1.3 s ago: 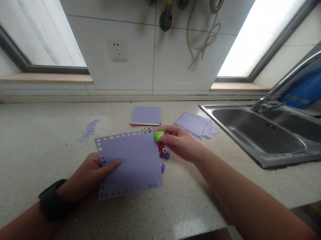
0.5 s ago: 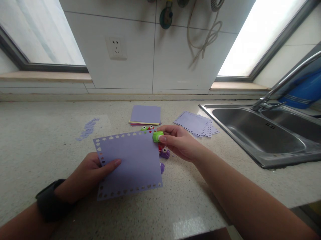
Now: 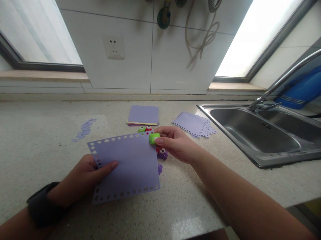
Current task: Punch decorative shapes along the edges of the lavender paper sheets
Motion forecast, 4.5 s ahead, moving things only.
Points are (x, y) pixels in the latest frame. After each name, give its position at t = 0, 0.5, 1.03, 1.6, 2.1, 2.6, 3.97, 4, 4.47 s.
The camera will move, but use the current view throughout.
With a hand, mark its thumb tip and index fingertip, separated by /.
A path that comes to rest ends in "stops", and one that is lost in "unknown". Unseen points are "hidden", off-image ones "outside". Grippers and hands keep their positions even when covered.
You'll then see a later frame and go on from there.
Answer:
lavender paper sheet with punched edges: (126, 166) (126, 167) (126, 169) (127, 171) (126, 168) (126, 163) (118, 140) (119, 139) (130, 131)
green craft punch: (154, 139) (155, 142) (157, 145) (157, 147) (157, 144) (161, 130) (162, 145) stops
left hand: (119, 162)/(119, 169) (120, 163)/(121, 166) (120, 162)/(122, 164) (120, 162)/(123, 164) (120, 162)/(121, 165) (119, 160)/(121, 165) (107, 147)/(113, 142) (107, 147)/(112, 142) unknown
right hand: (154, 142)/(150, 137) (154, 148)/(154, 139) (152, 154)/(157, 143) (151, 160)/(160, 146) (152, 153)/(158, 141) (160, 130)/(160, 130) (160, 137)/(162, 139) (161, 136)/(162, 139) (166, 133)/(163, 131)

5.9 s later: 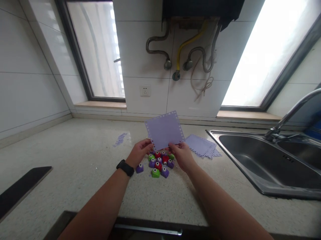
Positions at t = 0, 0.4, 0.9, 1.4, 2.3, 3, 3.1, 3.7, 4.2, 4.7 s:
lavender paper sheet with punched edges: (165, 131) (160, 133) (154, 136) (153, 135) (152, 136) (151, 135) (151, 135) (143, 132) (146, 132) (149, 133)
purple craft punch: (170, 163) (170, 163) (170, 163) (170, 163) (170, 163) (170, 163) (170, 163) (170, 163) (175, 142) (172, 143)
right hand: (168, 143)/(168, 143) (164, 146)/(163, 148) (163, 147)/(164, 146) (168, 144)/(169, 146) (175, 145)/(173, 135) (175, 147)/(172, 136) (174, 146)/(172, 135) (171, 160)/(172, 158) (174, 145)/(173, 142) (170, 143)/(171, 138)

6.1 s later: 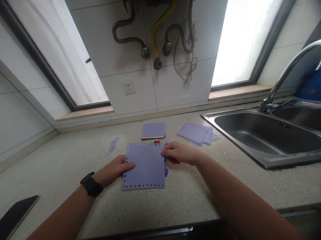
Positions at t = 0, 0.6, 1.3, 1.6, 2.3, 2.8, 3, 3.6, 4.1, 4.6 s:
lavender paper sheet with punched edges: (144, 165) (140, 173) (141, 174) (140, 174) (139, 175) (139, 174) (139, 174) (139, 174) (139, 175) (139, 172)
purple craft punch: (168, 158) (161, 144) (159, 149) (159, 151) (161, 148) (162, 147) (161, 147) (158, 149) (158, 151) (159, 144)
left hand: (138, 164)/(141, 164) (133, 167)/(137, 167) (132, 168)/(139, 165) (132, 168)/(138, 166) (131, 170)/(130, 175) (130, 168)/(132, 170) (129, 168)/(132, 171) (129, 168)/(132, 171) (129, 168)/(131, 173) (130, 167)/(130, 175)
right hand: (161, 155)/(168, 161) (162, 145)/(158, 140) (161, 158)/(161, 144) (161, 160)/(160, 147) (161, 154)/(162, 146) (162, 153)/(164, 146) (161, 153)/(163, 145) (159, 156)/(159, 145) (158, 158)/(158, 148) (159, 151)/(160, 141)

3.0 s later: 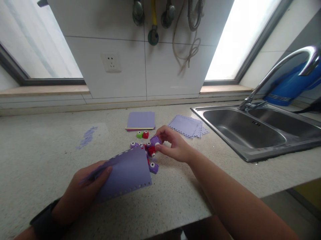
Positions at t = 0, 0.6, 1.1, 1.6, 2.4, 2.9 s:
purple craft punch: (155, 141) (152, 144) (149, 146) (153, 138) (151, 146) (151, 146)
left hand: (111, 166)/(114, 169) (110, 167)/(114, 169) (110, 167)/(112, 171) (111, 166)/(111, 175) (111, 167)/(110, 177) (111, 166)/(112, 174)
right hand: (154, 148)/(157, 139) (151, 152)/(152, 139) (149, 154)/(149, 142) (153, 147)/(154, 134) (151, 157)/(151, 141) (151, 157)/(150, 141)

